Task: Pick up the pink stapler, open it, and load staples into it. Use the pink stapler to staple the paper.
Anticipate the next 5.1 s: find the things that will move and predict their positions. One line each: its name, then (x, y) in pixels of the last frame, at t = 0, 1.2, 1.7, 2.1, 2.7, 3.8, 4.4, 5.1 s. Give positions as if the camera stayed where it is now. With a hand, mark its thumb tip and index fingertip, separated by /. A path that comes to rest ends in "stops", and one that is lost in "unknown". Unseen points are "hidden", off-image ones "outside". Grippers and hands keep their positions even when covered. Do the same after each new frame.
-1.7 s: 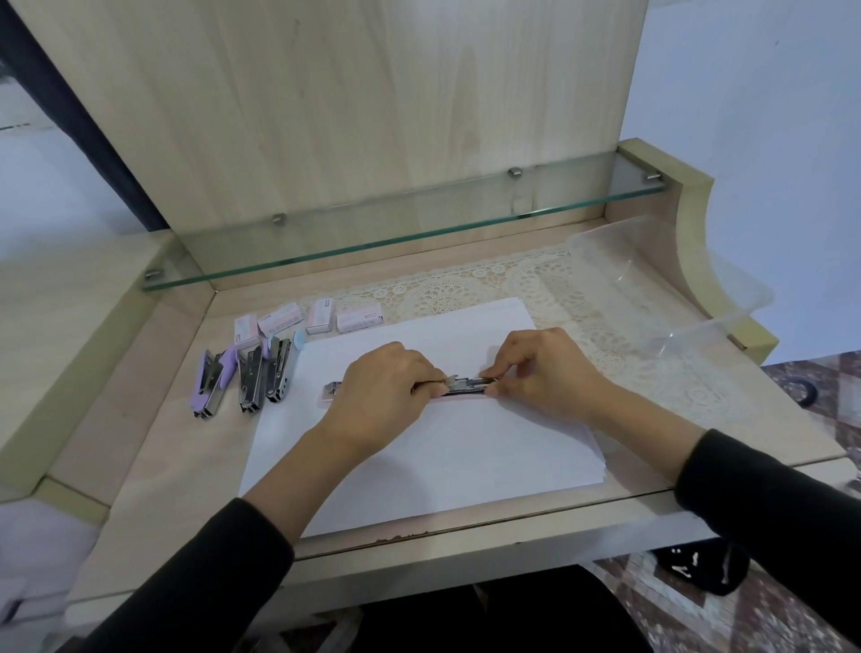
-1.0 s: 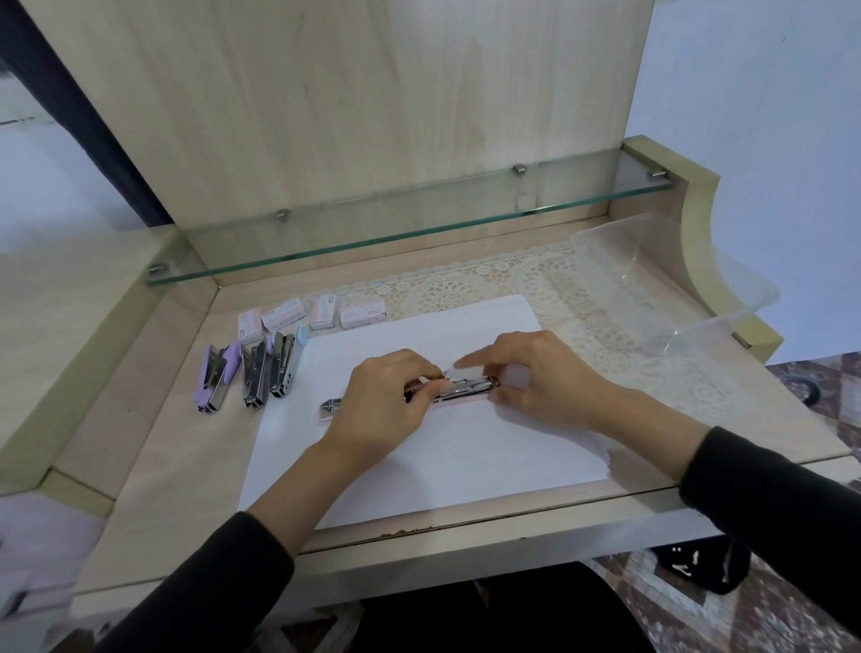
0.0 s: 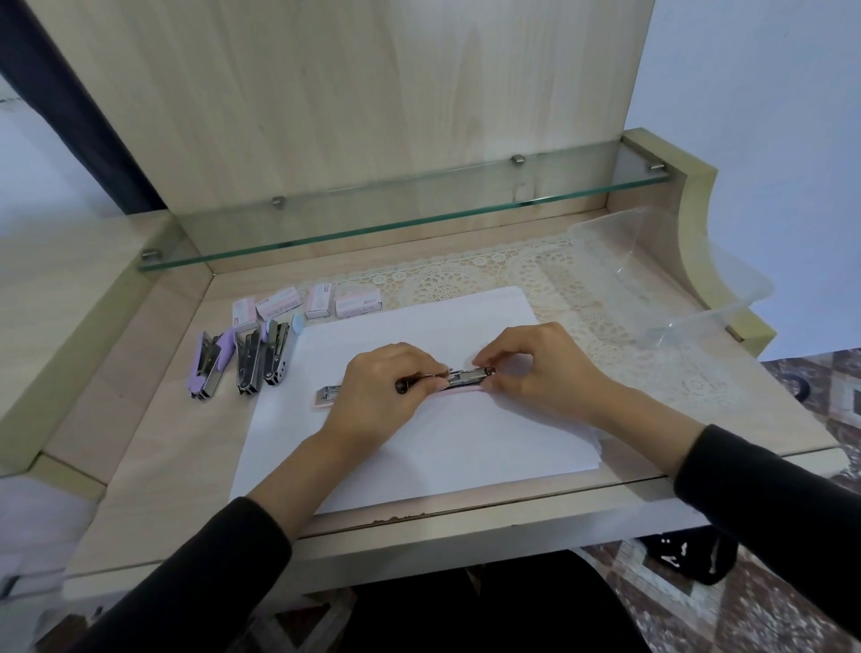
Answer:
pink stapler: (437, 381) (399, 387) (448, 375) (464, 385) (467, 391) (566, 336) (624, 347) (608, 344)
white paper sheet with grey printed picture: (420, 421) (420, 421) (420, 421) (420, 421) (420, 421) (420, 421) (396, 412) (393, 409)
left hand: (446, 378)/(445, 372) (342, 399)/(345, 372) (460, 367)/(458, 348) (449, 378)/(475, 357) (451, 381)/(479, 362) (517, 350)/(517, 336) (588, 480)/(571, 389) (505, 386)/(517, 353)
right hand: (484, 382)/(474, 364) (469, 385)/(457, 365) (482, 380)/(469, 344) (475, 365)/(467, 358) (483, 375)/(475, 370) (553, 313)/(561, 321) (611, 310)/(595, 323) (586, 320)/(577, 303)

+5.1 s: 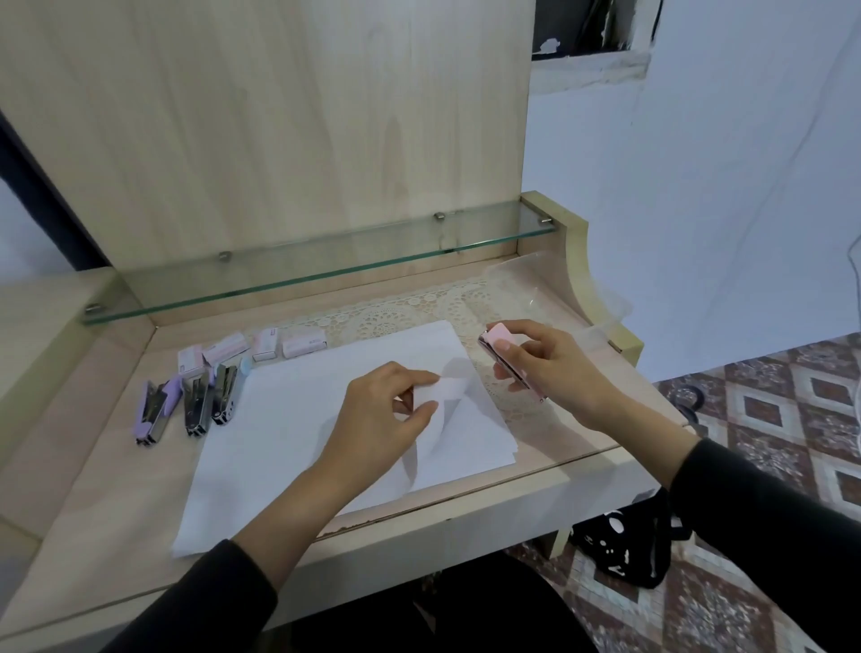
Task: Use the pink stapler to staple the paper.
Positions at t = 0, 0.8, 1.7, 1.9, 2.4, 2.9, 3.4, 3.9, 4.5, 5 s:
pink stapler: (511, 358) (386, 369) (420, 360) (414, 361) (418, 375) (424, 399) (442, 438) (442, 460) (437, 412) (418, 349)
white paper sheet with grey printed picture: (336, 431) (306, 439) (314, 445) (311, 444) (308, 445) (306, 448) (306, 448) (307, 450) (317, 444) (314, 436)
left hand: (432, 400)/(439, 371) (315, 348)/(328, 335) (378, 431)/(377, 365) (390, 405)/(378, 375) (400, 437)/(390, 355) (392, 439)/(391, 356) (394, 440)/(392, 359) (410, 410)/(393, 349) (401, 373)/(387, 332) (387, 357)/(386, 332)
right hand: (492, 340)/(485, 327) (378, 372)/(368, 354) (400, 337)/(394, 332) (394, 339)/(386, 332) (395, 351)/(389, 356) (396, 380)/(391, 390) (410, 420)/(400, 428) (404, 446)/(398, 452) (407, 400)/(398, 407) (409, 348)/(410, 346)

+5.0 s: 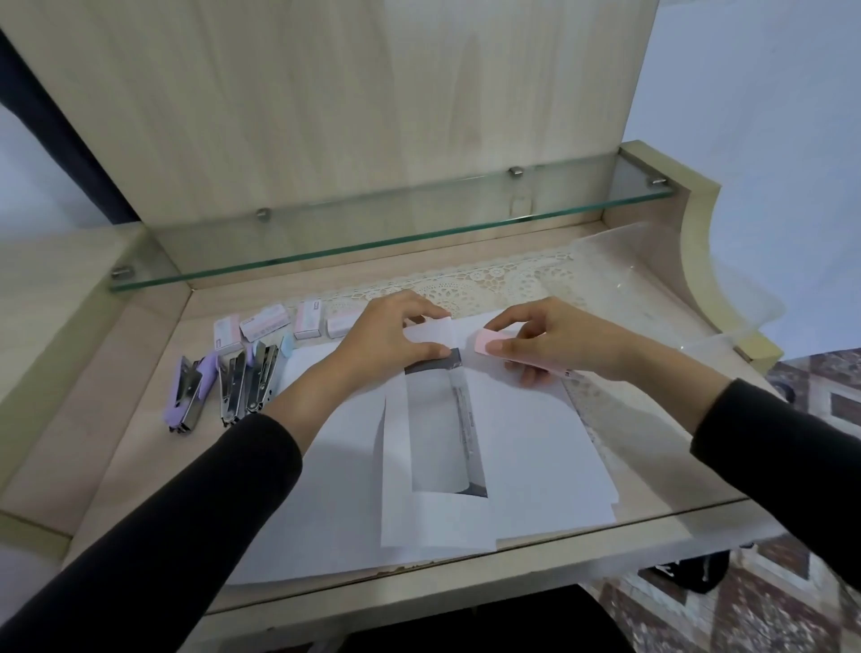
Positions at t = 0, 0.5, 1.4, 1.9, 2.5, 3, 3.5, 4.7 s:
pink stapler: (492, 343) (460, 333) (458, 331) (487, 343) (491, 347) (518, 318) (501, 332) (480, 348)
white paper sheet with grey printed picture: (370, 451) (363, 453) (358, 459) (354, 467) (339, 469) stops
left hand: (451, 348)/(450, 316) (426, 307)/(440, 288) (436, 315)/(441, 301) (438, 329)/(444, 317) (451, 334)/(451, 327) (446, 330)/(449, 322) (443, 330)/(447, 324) (432, 334)/(445, 322)
right hand: (482, 342)/(481, 337) (450, 335)/(456, 326) (448, 331)/(459, 326) (457, 332)/(468, 363) (454, 334)/(468, 371) (499, 293)/(474, 338) (484, 361)/(477, 327) (443, 334)/(463, 367)

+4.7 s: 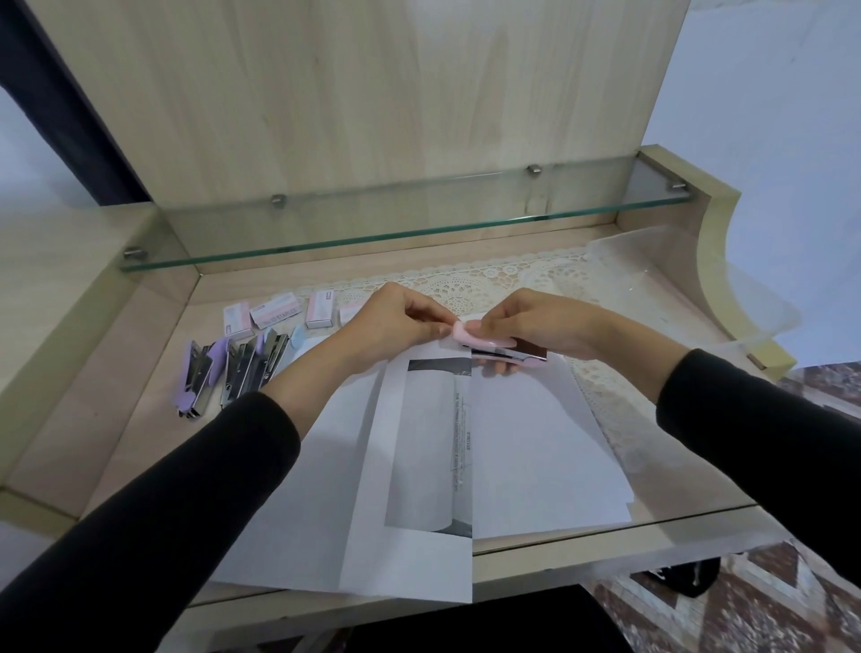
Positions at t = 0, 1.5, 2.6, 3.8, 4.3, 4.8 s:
pink stapler: (498, 345) (458, 342) (459, 347) (552, 348) (534, 307) (525, 289)
left hand: (448, 328)/(462, 318) (446, 325)/(455, 310) (449, 354)/(458, 329) (452, 450)/(439, 363) (442, 451)/(437, 391) (442, 451)/(437, 388)
right hand: (462, 328)/(480, 363) (447, 346)/(472, 352) (449, 351)/(468, 347) (544, 357)/(530, 333) (519, 313)/(542, 314) (512, 279)/(549, 307)

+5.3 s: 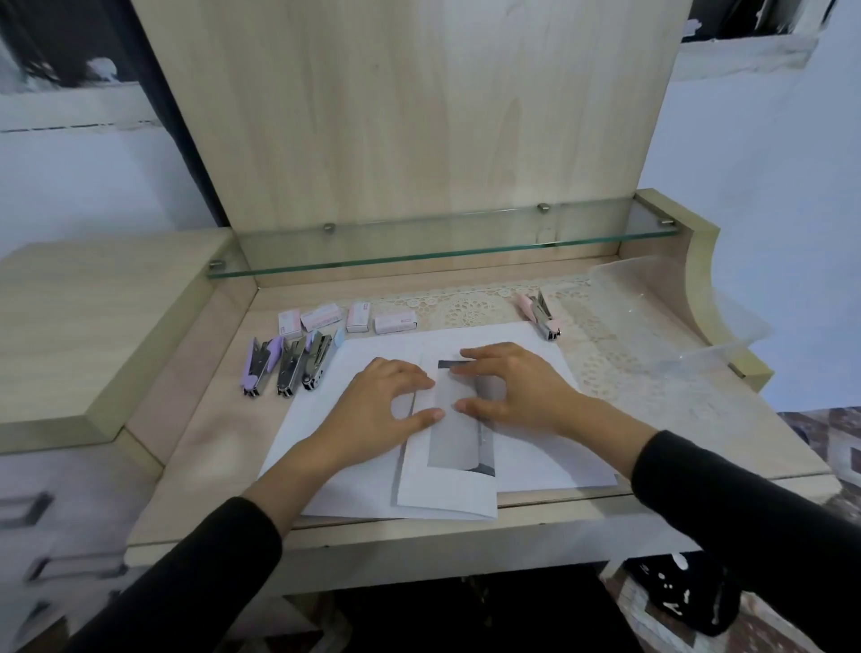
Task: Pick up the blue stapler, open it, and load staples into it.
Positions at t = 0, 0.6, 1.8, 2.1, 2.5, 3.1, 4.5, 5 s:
light blue stapler: (321, 358) (326, 347) (467, 400) (469, 397) (481, 402) (461, 383) (466, 382) (468, 400)
left hand: (449, 409)/(437, 380) (327, 356)/(303, 369) (454, 406)/(452, 389) (488, 412)/(468, 400) (485, 409)/(492, 358) (477, 358)/(476, 336) (451, 343)/(455, 326) (464, 327)/(477, 317)
right hand: (453, 400)/(447, 364) (454, 410)/(457, 375) (514, 389)/(501, 366) (481, 407)/(504, 404) (515, 396)/(485, 381) (477, 377)/(477, 363) (505, 384)/(510, 372) (501, 343)/(501, 335)

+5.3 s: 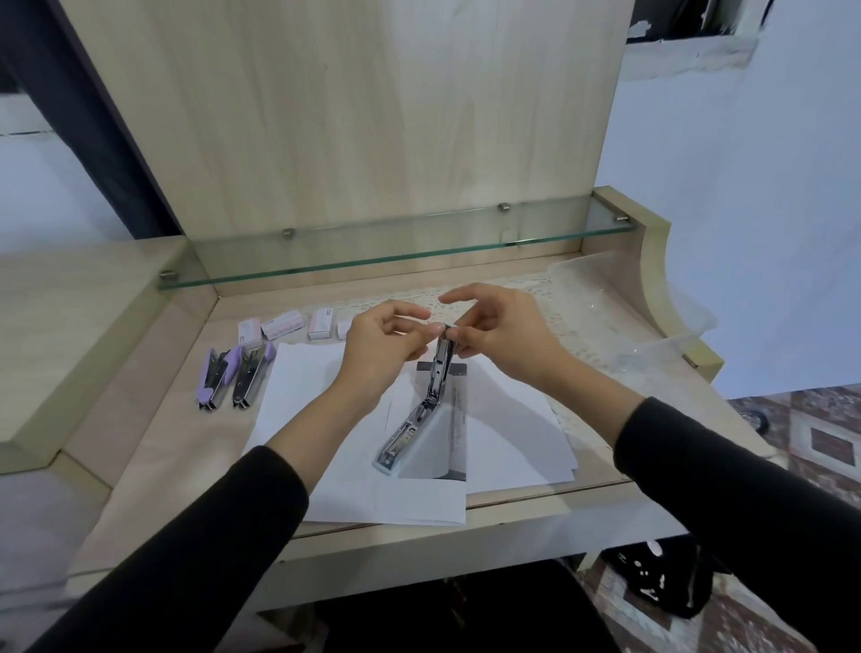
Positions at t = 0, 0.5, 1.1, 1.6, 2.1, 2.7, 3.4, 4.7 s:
light blue stapler: (425, 401) (447, 397) (462, 407) (466, 406) (456, 405) (448, 405) (443, 404) (457, 404)
left hand: (439, 324)/(430, 315) (414, 409)/(423, 398) (466, 409)/(494, 392) (465, 405)/(475, 396) (456, 411)/(461, 386) (470, 400)/(466, 388) (456, 388)/(463, 384) (444, 407)/(449, 390)
right hand: (450, 333)/(441, 302) (509, 383)/(495, 371) (495, 408)/(493, 399) (495, 407)/(495, 398) (498, 408)/(496, 400) (501, 406)/(493, 398) (492, 402)/(485, 398) (494, 403)/(467, 379)

